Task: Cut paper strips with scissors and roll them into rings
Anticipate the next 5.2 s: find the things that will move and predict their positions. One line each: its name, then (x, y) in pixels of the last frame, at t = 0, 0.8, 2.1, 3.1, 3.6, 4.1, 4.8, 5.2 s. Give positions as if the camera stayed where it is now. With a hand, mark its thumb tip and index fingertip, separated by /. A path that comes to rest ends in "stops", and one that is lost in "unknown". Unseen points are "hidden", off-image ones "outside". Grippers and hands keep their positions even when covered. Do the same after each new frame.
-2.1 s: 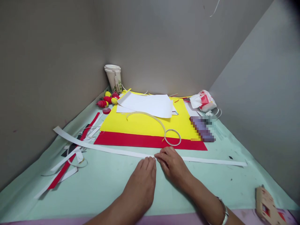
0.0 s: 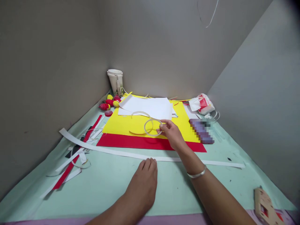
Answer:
thin white tape roll: (153, 128) (165, 141) (164, 137) (158, 141) (160, 140) (158, 148) (155, 151) (153, 154)
left hand: (153, 180)/(157, 163) (152, 181)/(157, 162) (153, 180)/(157, 163) (152, 180)/(157, 165) (150, 173)/(157, 170) (149, 151)/(150, 153) (151, 153)/(152, 156) (154, 155)/(155, 163)
right hand: (161, 126)/(160, 122) (172, 143)/(169, 135) (170, 143)/(168, 148) (163, 149)/(160, 152) (165, 148)/(162, 152) (166, 156)/(163, 159) (165, 158)/(158, 165) (158, 170)/(151, 173)

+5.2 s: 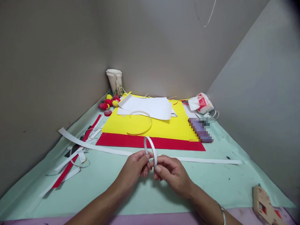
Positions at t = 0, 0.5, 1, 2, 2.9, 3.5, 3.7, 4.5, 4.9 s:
thin white tape roll: (150, 152) (156, 156) (157, 164) (159, 153) (160, 149) (169, 157) (172, 158) (163, 156) (163, 158)
left hand: (152, 154)/(153, 161) (149, 157)/(148, 148) (156, 164)/(155, 166) (157, 163)/(156, 167) (152, 159)/(152, 163) (145, 149)/(143, 155) (146, 149)/(144, 154) (146, 150)/(144, 155) (145, 151)/(144, 156)
right hand: (155, 168)/(149, 171) (161, 165)/(160, 169) (165, 168)/(166, 173) (158, 163)/(154, 159) (157, 164)/(154, 164) (167, 160)/(164, 156) (167, 160)/(164, 155) (166, 157)/(157, 159) (165, 159)/(157, 162)

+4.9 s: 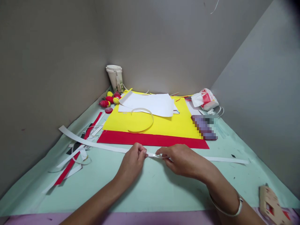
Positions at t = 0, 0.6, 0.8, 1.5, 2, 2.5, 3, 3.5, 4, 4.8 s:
long white paper strip: (208, 159) (204, 149) stops
left hand: (146, 149)/(145, 154) (144, 151)/(145, 154) (143, 151)/(144, 154) (144, 151)/(144, 155) (144, 151)/(144, 155) (144, 151)/(145, 156) (142, 152)/(144, 154) (146, 164)/(152, 159) (147, 164)/(153, 159) (150, 160)/(152, 154)
right hand: (167, 158)/(159, 160) (161, 154)/(156, 154) (160, 157)/(151, 157) (161, 155)/(153, 156) (160, 157)/(155, 158) (160, 157)/(155, 159) (160, 158)/(155, 159) (161, 157)/(158, 159) (164, 158)/(160, 150) (152, 150)/(151, 150)

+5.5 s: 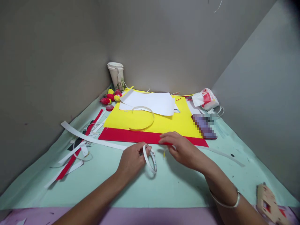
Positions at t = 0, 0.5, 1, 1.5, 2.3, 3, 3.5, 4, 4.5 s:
thin white tape roll: (150, 159) (147, 164) (150, 164) (152, 166) (154, 169) (161, 179) stops
long white paper strip: (205, 148) (204, 153) (204, 156) (203, 156) (204, 158) (205, 158) (206, 160) stops
left hand: (149, 148)/(150, 154) (150, 150)/(149, 154) (150, 152)/(153, 152) (151, 154)/(154, 154) (154, 158)/(156, 157) (153, 162)/(157, 158) stops
right hand: (168, 148)/(158, 145) (163, 151)/(163, 153) (163, 152)/(161, 154) (163, 156)/(158, 157) stops

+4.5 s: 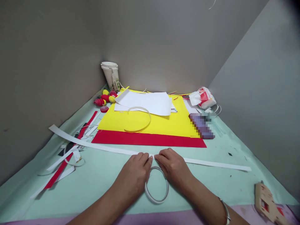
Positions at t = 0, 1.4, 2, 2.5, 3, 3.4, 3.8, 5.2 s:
thin white tape roll: (157, 184) (157, 184) (157, 184) (157, 184) (159, 186) (161, 181) (179, 158) hidden
right hand: (158, 159)/(155, 159) (158, 158)/(154, 159) (159, 160)/(155, 160) (161, 161)/(155, 162) (164, 177)/(161, 176) (165, 199)/(166, 202) (171, 157)/(174, 164) (166, 158)/(166, 163)

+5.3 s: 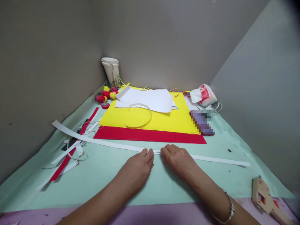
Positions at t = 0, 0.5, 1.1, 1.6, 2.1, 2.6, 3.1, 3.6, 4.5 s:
left hand: (151, 165)/(153, 159) (151, 165)/(154, 157) (150, 165)/(153, 158) (150, 165)/(153, 157) (159, 167)/(155, 154) (159, 166)/(156, 152) (162, 165)/(160, 155) (161, 164)/(160, 154) (160, 164)/(161, 153)
right hand: (167, 153)/(166, 158) (167, 154)/(163, 156) (165, 154)/(162, 155) (166, 154)/(161, 154) (165, 155)/(161, 154) (166, 154)/(162, 154) (166, 155)/(162, 155) (166, 156)/(163, 158) (201, 113)/(203, 111)

